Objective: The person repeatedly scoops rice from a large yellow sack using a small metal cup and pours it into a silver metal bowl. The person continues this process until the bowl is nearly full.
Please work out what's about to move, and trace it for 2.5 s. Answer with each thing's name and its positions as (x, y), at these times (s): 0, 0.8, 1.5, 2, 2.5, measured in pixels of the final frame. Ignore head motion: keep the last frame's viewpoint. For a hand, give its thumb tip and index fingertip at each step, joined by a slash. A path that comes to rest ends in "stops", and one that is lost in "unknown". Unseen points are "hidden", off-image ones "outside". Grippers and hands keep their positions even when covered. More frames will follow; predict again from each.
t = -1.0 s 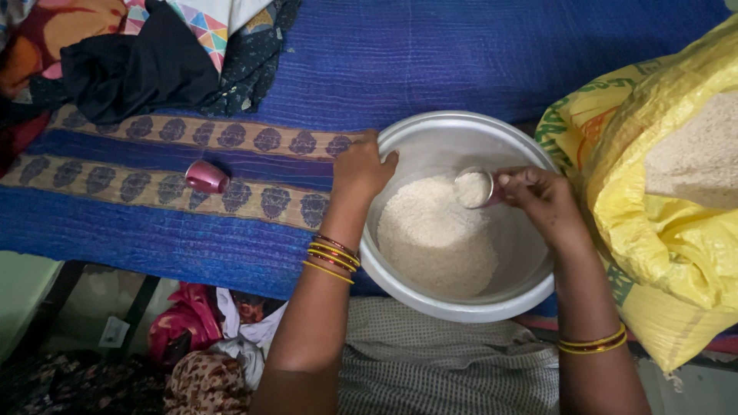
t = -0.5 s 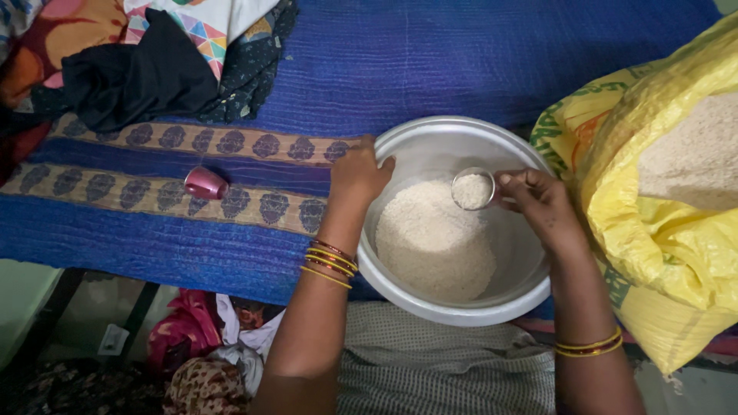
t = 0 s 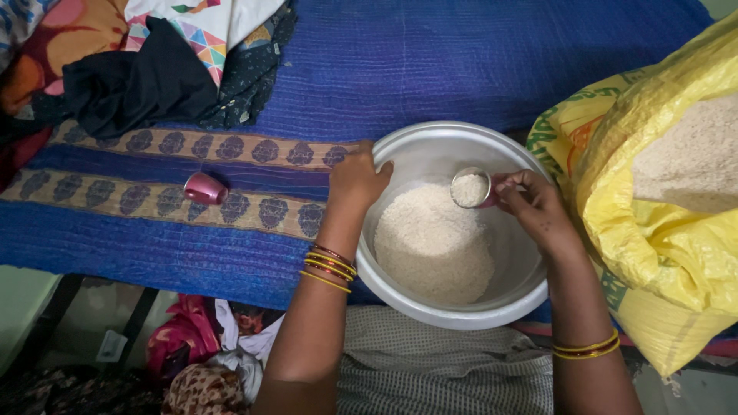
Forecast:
right hand: (503, 187)/(497, 185) (497, 198)/(500, 192) (496, 199)/(499, 190) stops

